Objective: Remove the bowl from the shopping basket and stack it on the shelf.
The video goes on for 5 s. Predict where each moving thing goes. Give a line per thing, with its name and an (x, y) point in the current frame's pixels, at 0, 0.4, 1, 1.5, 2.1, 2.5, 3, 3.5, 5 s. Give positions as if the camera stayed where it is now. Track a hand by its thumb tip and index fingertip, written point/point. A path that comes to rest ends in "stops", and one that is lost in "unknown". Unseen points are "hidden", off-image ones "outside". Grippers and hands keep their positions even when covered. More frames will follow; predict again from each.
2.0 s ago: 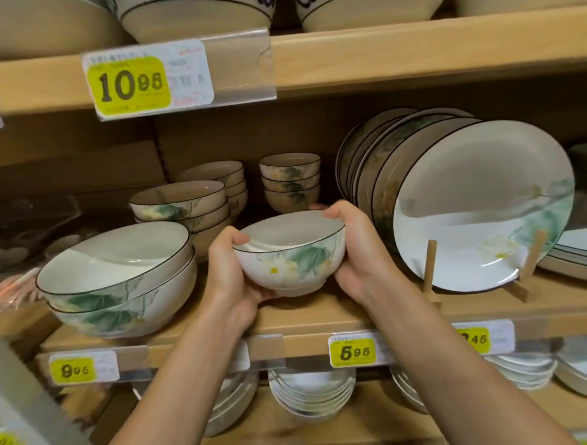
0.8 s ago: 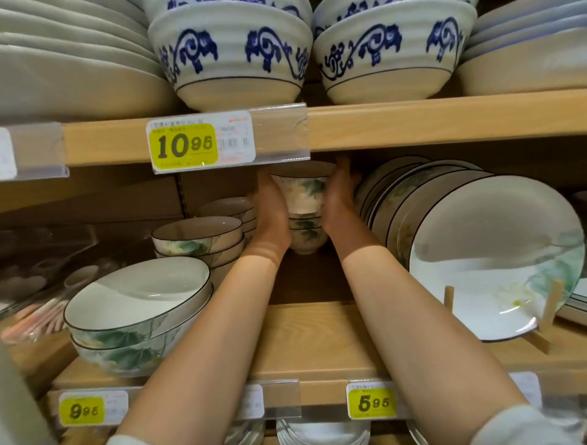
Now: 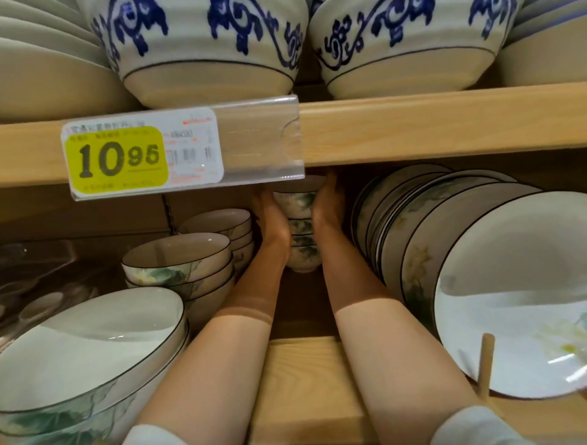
small white bowl with green lotus pattern: (299, 199) (298, 210) stops
left hand: (266, 188)/(278, 188) (269, 198)/(280, 199) (276, 204)/(275, 202) (274, 204)/(269, 201) (264, 231)/(278, 230) (217, 433)/(259, 416) unknown
right hand: (334, 170)/(331, 174) (329, 185)/(323, 192) (328, 194)/(329, 195) (326, 193)/(328, 193) (347, 211)/(337, 210) (393, 405)/(355, 392) outside unknown

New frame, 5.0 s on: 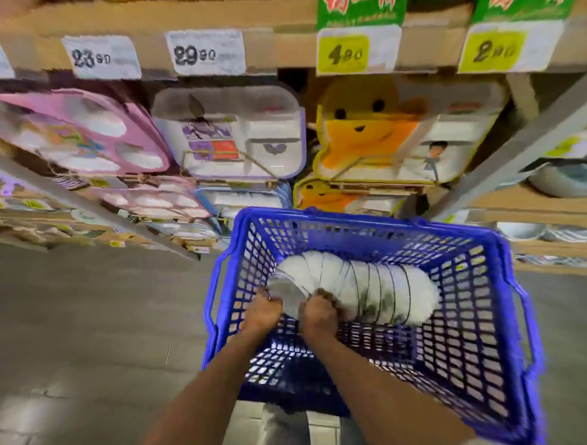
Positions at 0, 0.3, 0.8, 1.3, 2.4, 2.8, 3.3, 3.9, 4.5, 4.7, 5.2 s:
small white bowl with green lotus pattern: (286, 293) (284, 294) (286, 304) (295, 275) hidden hidden hidden hidden hidden hidden hidden
left hand: (278, 299)/(270, 296) (283, 303)/(274, 288) (281, 307)/(270, 286) (275, 266)/(284, 236) unknown
right hand: (306, 305)/(309, 307) (312, 298)/(309, 298) (316, 305)/(320, 298) (334, 283)/(349, 303) unknown

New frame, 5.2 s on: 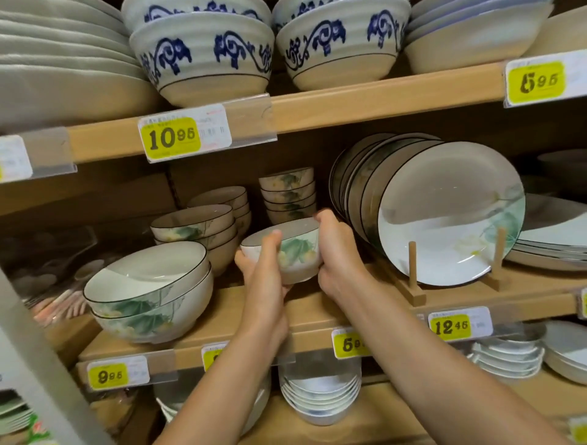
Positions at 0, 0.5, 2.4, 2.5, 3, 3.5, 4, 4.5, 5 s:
small white bowl with green lotus pattern: (288, 250) (268, 248) (286, 160) (286, 165) stops
left hand: (275, 235)/(266, 238) (219, 236)/(251, 231) (265, 144)/(273, 147) (258, 146)/(269, 149) (262, 164)/(277, 164) (256, 166)/(275, 163) (256, 189)/(268, 183) (224, 335)/(248, 316) outside
right hand: (312, 219)/(308, 222) (312, 236)/(307, 219) (303, 135)/(305, 138) (304, 144)/(302, 150) (307, 159)/(303, 164) (312, 151)/(312, 159) (314, 182)/(307, 184) (365, 306)/(345, 303) outside

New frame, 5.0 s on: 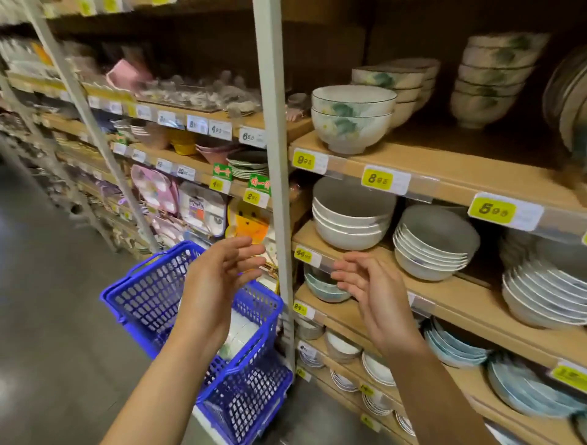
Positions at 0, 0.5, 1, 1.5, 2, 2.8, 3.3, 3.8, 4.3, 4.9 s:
small white bowl with green lotus pattern: hidden (188, 303) (188, 303) (188, 303) (187, 303) (178, 274) (167, 207) (170, 202) (271, 285) (415, 230)
left hand: (236, 245)/(253, 238) (46, 302)/(60, 292) (40, 295)/(55, 288) (130, 271)/(134, 269) (180, 307)/(185, 312) (163, 279)/(166, 269) (153, 206)/(163, 191) (163, 193)/(181, 178) (256, 244)/(273, 223) (390, 207)/(405, 177)
right hand: (356, 259)/(343, 258) (193, 273)/(180, 274) (168, 271)/(159, 273) (194, 271)/(187, 271) (201, 292)/(204, 287) (197, 260)/(201, 262) (189, 204)/(190, 208) (196, 194)/(194, 190) (318, 299)/(312, 285) (480, 235)/(474, 224)

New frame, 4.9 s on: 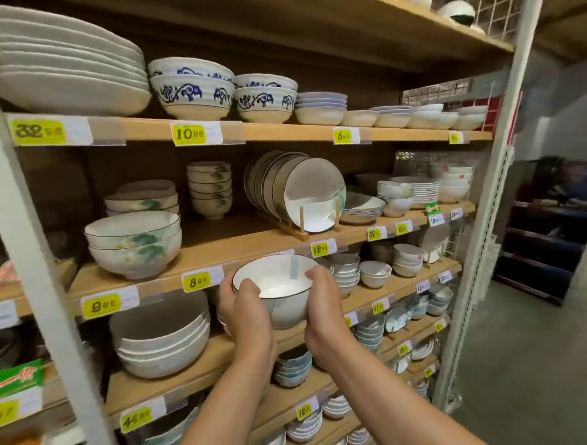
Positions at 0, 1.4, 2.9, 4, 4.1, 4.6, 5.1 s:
small white bowl with green lotus pattern: (277, 290) (225, 221) (220, 216) (220, 208) (216, 210) (214, 217) (213, 218)
left hand: (253, 287)/(242, 264) (190, 213)/(210, 211) (187, 196)/(207, 204) (198, 198)/(209, 203) (196, 202)/(197, 207) (195, 208)/(187, 216) (190, 212)/(183, 218)
right hand: (306, 272)/(297, 269) (245, 200)/(235, 203) (238, 192)/(229, 198) (240, 189)/(232, 194) (238, 192)/(232, 196) (233, 196)/(228, 200) (233, 199)/(226, 204)

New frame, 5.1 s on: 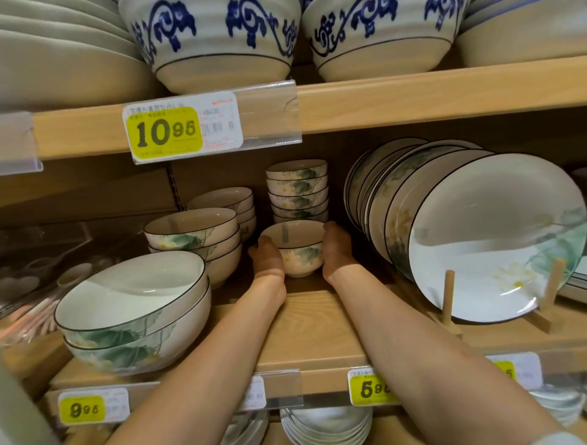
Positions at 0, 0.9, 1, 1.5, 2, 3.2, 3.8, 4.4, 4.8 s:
left hand: (264, 239)/(259, 242) (270, 239)/(267, 240) (270, 238)/(268, 240) (274, 240)/(277, 240) (154, 438)/(201, 411) unknown
right hand: (327, 223)/(317, 227) (324, 225)/(315, 226) (322, 226)/(314, 228) (337, 235)/(332, 233) (337, 347)/(315, 344) unknown

